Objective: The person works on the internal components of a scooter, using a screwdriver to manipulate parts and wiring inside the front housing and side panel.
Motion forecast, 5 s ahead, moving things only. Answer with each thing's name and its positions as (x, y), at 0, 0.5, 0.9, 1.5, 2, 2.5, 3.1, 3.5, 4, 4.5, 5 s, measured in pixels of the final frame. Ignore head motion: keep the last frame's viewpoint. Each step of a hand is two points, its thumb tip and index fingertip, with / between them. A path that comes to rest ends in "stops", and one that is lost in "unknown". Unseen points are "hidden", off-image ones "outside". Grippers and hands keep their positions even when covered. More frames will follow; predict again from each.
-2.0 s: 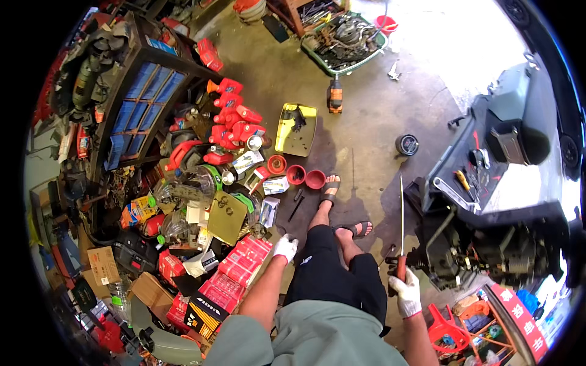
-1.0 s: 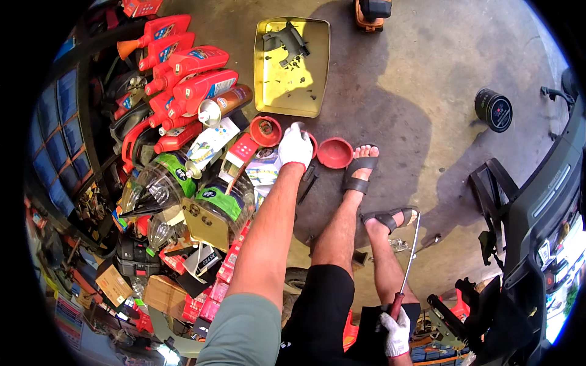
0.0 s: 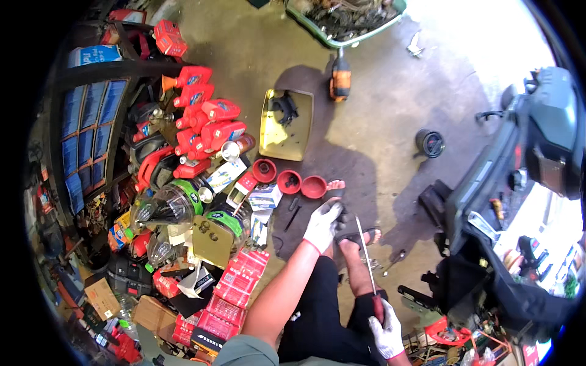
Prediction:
long screwdriver with red handle: (372, 279) (396, 347) outside outside (469, 355) (474, 356) outside outside outside outside outside
left hand: (337, 204)/(342, 205) (334, 217)/(346, 225) (453, 297)/(453, 301) (510, 326)/(502, 328) (513, 312)/(512, 313) (512, 312)/(511, 312) outside stops
right hand: (371, 320)/(381, 300) outside outside outside outside outside outside outside outside outside outside

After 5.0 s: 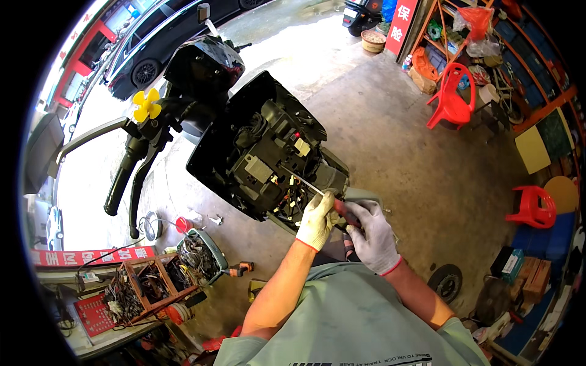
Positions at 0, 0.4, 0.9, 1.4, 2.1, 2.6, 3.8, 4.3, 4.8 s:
left hand: (331, 197)/(337, 191) (329, 197)/(336, 188) (328, 194)/(335, 187) (326, 194)/(335, 186) (328, 192)/(337, 189) (329, 193)/(337, 188) (321, 190)/(330, 191) (324, 184)/(331, 189) (243, 169)/(237, 160)
right hand: (352, 218)/(356, 201) (358, 213)/(352, 201) (352, 215)/(351, 205) (359, 207)/(351, 208) (364, 204)/(351, 204) (359, 206)/(353, 199) (343, 218)/(343, 196) (340, 201)/(337, 199) (335, 209)/(338, 191)

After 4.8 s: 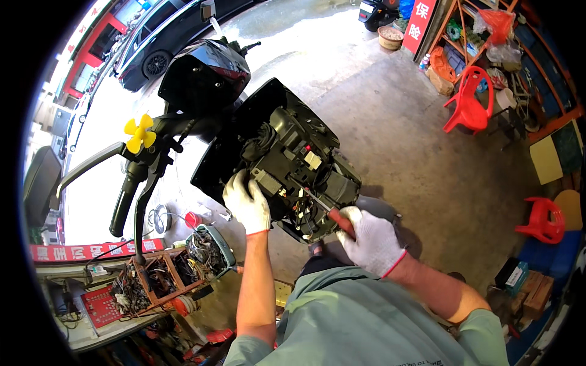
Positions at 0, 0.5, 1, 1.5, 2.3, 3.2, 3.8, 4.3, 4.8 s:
long screwdriver with red handle: (329, 210) (324, 211) (327, 209) (329, 215) (345, 224) (300, 238) (288, 230) stops
left hand: (250, 182)/(243, 172) (246, 177)/(245, 172) (245, 175)/(244, 170) (245, 180)/(243, 176) (233, 187)/(228, 179) (261, 212)/(268, 209) (258, 202)/(264, 199) stops
right hand: (343, 233)/(347, 215) (344, 240)/(344, 223) (342, 243)/(343, 214) (346, 240)/(347, 223) (357, 250)/(355, 234) (331, 271)/(325, 249) (312, 263)/(310, 242) (316, 253)/(304, 244) (329, 244)/(313, 242)

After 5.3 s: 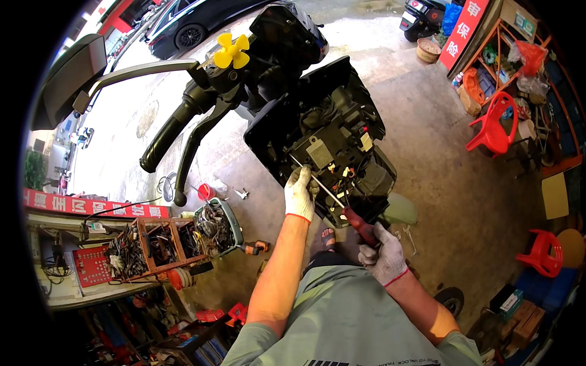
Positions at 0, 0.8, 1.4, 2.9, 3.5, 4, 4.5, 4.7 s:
left hand: (306, 167)/(308, 167) (305, 168)/(308, 169) (306, 168)/(308, 169) (307, 168)/(309, 166) (306, 178)/(311, 179) stops
right hand: (378, 225)/(362, 222) (355, 232)/(355, 217) (354, 233)/(359, 215) (356, 229)/(355, 217) (352, 240)/(356, 222) (348, 239)/(352, 221) (363, 231)/(356, 222) (363, 230)/(361, 219)

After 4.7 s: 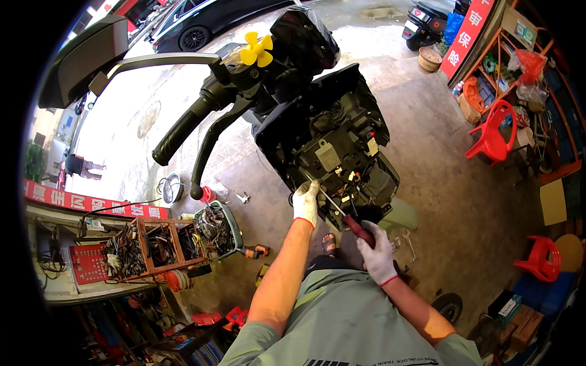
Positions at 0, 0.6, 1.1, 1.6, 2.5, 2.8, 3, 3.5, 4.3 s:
long screwdriver with red handle: (340, 210) (338, 212) (339, 211) (337, 209) (390, 205) (386, 182) (382, 179) (382, 178) (390, 174)
left hand: (315, 181)/(318, 183) (313, 182)/(317, 185) (313, 182)/(317, 185) (313, 182)/(317, 186) (368, 177)/(370, 177) (373, 166)/(374, 167) (370, 162)/(371, 164) (369, 162)/(371, 163) (338, 135)/(328, 116)
right hand: (368, 232)/(367, 222) (357, 233)/(356, 224) (358, 234)/(359, 221) (359, 230)/(356, 222) (411, 239)/(414, 224) (402, 215)/(409, 200) (399, 210)/(406, 196) (402, 206)/(406, 194) (408, 202)/(411, 192)

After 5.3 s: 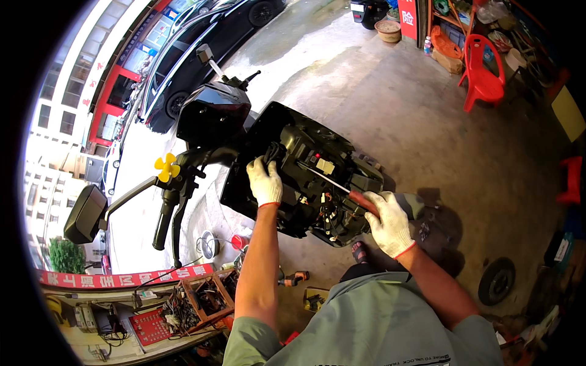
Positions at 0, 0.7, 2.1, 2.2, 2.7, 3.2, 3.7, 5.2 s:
long screwdriver with red handle: (344, 189) (344, 190) (345, 188) (346, 187) (345, 188) (344, 188) (344, 188) (396, 211)
left hand: (273, 162)/(263, 156) (279, 168)/(274, 152) (276, 170)/(273, 152) (276, 170)/(273, 151) (275, 171)/(272, 151) (275, 171)/(271, 152) (275, 172)/(271, 151) (265, 172)/(260, 149)
right hand: (370, 215)/(370, 196) (369, 215)/(370, 196) (369, 203)/(367, 196) (370, 204)/(370, 193) (367, 207)/(366, 195) (367, 211)/(366, 194) (368, 207)/(369, 193) (409, 236)/(412, 222)

